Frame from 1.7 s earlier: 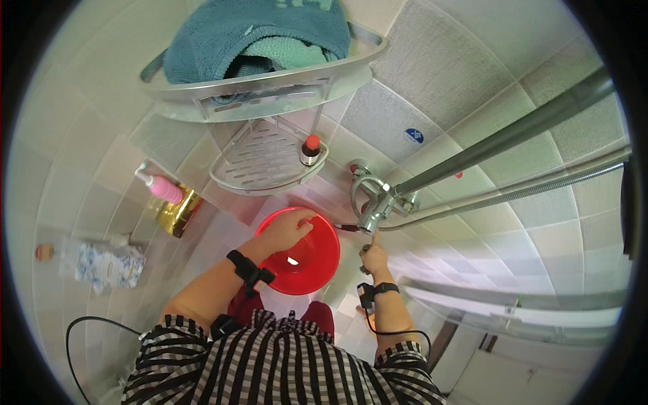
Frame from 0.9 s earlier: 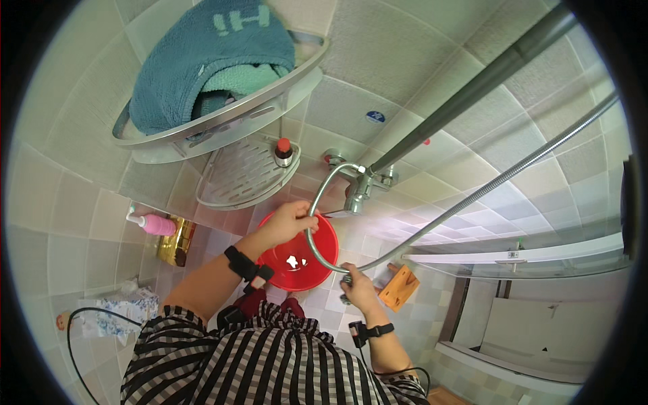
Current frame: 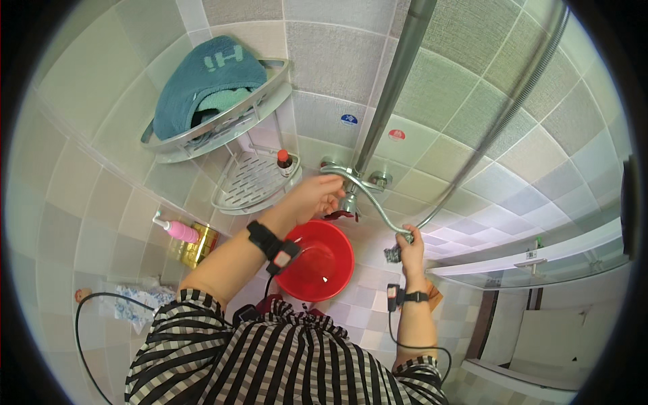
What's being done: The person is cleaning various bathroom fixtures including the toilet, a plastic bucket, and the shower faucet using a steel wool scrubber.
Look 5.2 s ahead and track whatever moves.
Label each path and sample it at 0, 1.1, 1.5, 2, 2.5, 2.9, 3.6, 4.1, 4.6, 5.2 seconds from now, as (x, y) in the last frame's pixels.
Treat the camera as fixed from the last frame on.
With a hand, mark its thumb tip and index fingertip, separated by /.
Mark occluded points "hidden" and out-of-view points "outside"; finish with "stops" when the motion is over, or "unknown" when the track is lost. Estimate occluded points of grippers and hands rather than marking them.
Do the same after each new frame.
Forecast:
steel wool scrubber: (393, 254) (370, 198) (373, 195) (348, 185) (370, 219) (347, 203) (324, 231) (317, 203) (338, 189) (329, 200)
flexible metal shower hose: (419, 226) (414, 202) (417, 211) (417, 211) (391, 209) (385, 219) (364, 250) (361, 257) (392, 260) (384, 253)
left hand: (341, 188)/(345, 193) (356, 197)/(358, 201) (355, 198)/(356, 202) (345, 195)/(346, 201) (320, 200)/(326, 202) (316, 201)/(321, 204) (321, 217)/(329, 218) (325, 209)/(326, 200) (344, 207)/(345, 198) (326, 204)/(324, 195)
right hand: (397, 236)/(403, 228) (377, 191)/(380, 195) (375, 199)/(379, 193) (351, 195)/(349, 184) (367, 223)/(380, 213) (344, 218)/(345, 204) (320, 230)/(326, 220) (325, 258)/(336, 247) (344, 259)/(349, 253) (346, 266)/(350, 259)

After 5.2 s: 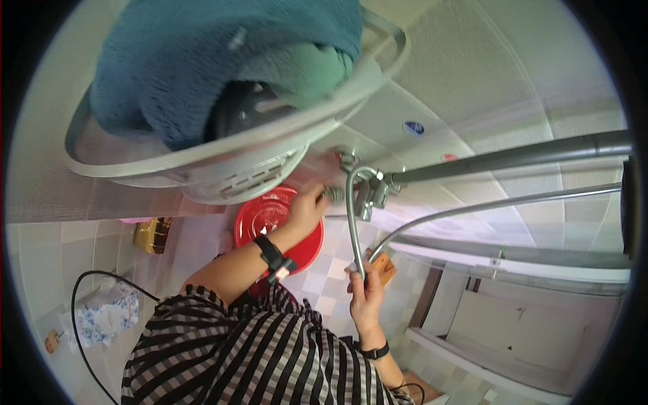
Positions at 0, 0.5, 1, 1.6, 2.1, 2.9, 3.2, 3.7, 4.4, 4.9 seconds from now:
steel wool scrubber: (333, 193) (358, 159) (358, 157) (368, 159) (366, 158) (315, 194) (338, 181) (360, 193) (348, 187) (352, 190)
flexible metal shower hose: (377, 251) (389, 247) (382, 243) (383, 247) (392, 244) (396, 241) (394, 241) (387, 236) (394, 241) (389, 239)
left hand: (328, 197)/(327, 187) (355, 187)/(361, 179) (351, 185)/(354, 172) (356, 189)/(363, 181) (351, 191)/(361, 178) (317, 187)/(313, 179) (343, 178)/(340, 178) (352, 196)/(353, 186) (343, 185)/(343, 180) (347, 192)/(349, 190)
right hand: (353, 276)/(355, 267) (404, 266)/(394, 250) (383, 267)/(377, 253) (366, 266)/(362, 253) (375, 261)/(373, 250) (393, 263)/(391, 254) (391, 260)/(390, 250) (379, 253)/(377, 246) (380, 258)/(379, 250) (373, 254)/(372, 246)

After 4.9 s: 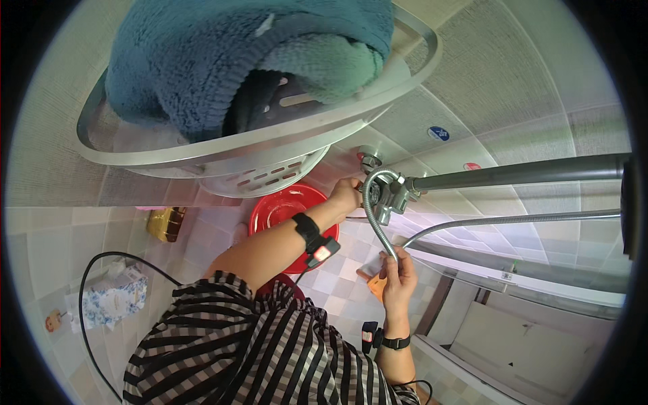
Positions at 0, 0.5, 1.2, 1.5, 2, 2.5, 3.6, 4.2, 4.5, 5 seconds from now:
steel wool scrubber: (373, 191) (375, 193) (383, 185) (385, 180) (387, 183) (379, 201) (380, 192) (365, 164) (394, 160) (339, 184)
flexible metal shower hose: (406, 244) (402, 243) (407, 259) (407, 258) (400, 248) (398, 250) (399, 247) (416, 249) (414, 256) (414, 254)
left hand: (367, 193)/(370, 191) (366, 196)/(369, 191) (374, 197)/(378, 185) (374, 184)/(382, 173) (373, 192)/(382, 179) (358, 205)/(370, 201) (374, 211)/(371, 210) (356, 168)/(355, 145) (373, 167)/(390, 152) (332, 183)/(331, 162)
right hand: (389, 258)/(388, 250) (381, 257)/(381, 249) (387, 279)/(389, 270) (386, 276)/(388, 267) (382, 268)/(383, 259) (377, 267)/(378, 256) (378, 264)/(378, 255) (408, 272)/(408, 263) (395, 276)/(398, 265) (393, 275)/(396, 266)

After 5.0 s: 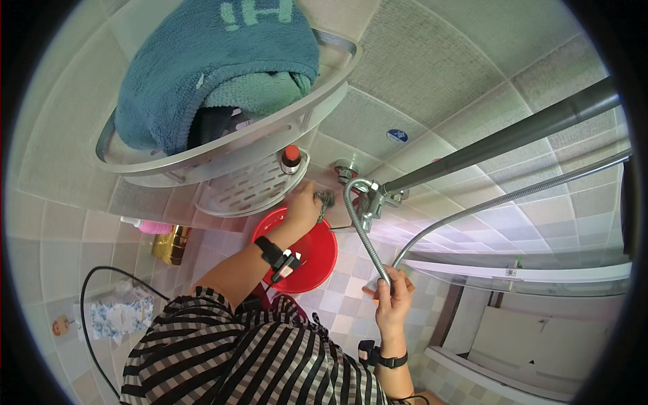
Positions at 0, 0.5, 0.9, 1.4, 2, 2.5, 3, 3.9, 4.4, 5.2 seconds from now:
steel wool scrubber: (325, 199) (337, 170) (357, 168) (332, 193) hidden hidden (336, 183) (341, 188) (344, 186) (330, 258)
flexible metal shower hose: (399, 257) (400, 257) (399, 257) (400, 260) (405, 261) (407, 269) (404, 271) (401, 261) (392, 260) (408, 231)
left hand: (318, 199)/(316, 180) (325, 179)/(333, 163) (344, 178)/(348, 155) (324, 194)/(325, 178) (349, 187)/(363, 174) (341, 180)/(359, 176) (318, 201)/(333, 175) (339, 187)/(332, 175) (343, 199)/(352, 195) (321, 263)/(332, 241)
right hand: (380, 279)/(382, 270) (382, 278)/(384, 268) (383, 278)/(385, 269) (379, 282)/(382, 273) (384, 280)/(386, 268) (378, 283)/(382, 272) (373, 290)/(379, 278) (387, 283)/(385, 274) (375, 282)/(375, 272) (331, 273)/(339, 249)

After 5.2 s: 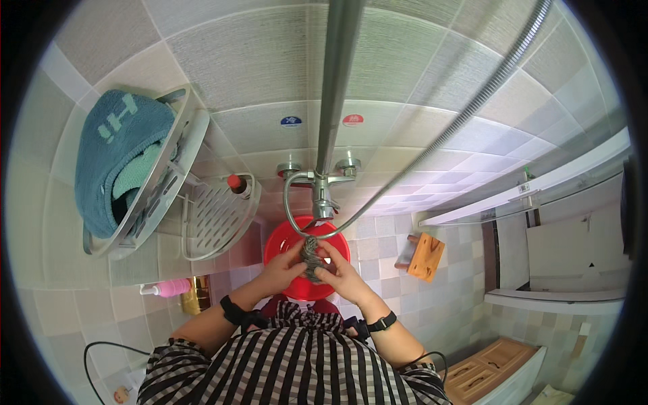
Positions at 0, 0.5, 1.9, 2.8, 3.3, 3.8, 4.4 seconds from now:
steel wool scrubber: (312, 257) (358, 235) (332, 194) (336, 213) (344, 241) (332, 216) (319, 223)
left hand: (306, 264)/(310, 240) (307, 270)/(316, 246) (223, 331)/(217, 318) (221, 316)/(217, 303) (287, 247)/(287, 228) (309, 230)/(310, 228) (307, 228)/(308, 228)
right hand: (316, 270)/(317, 245) (351, 239)/(356, 225) (338, 197)/(333, 186) (335, 219)/(339, 206) (342, 244)/(350, 235) (332, 215)/(346, 212) (318, 231)/(330, 225)

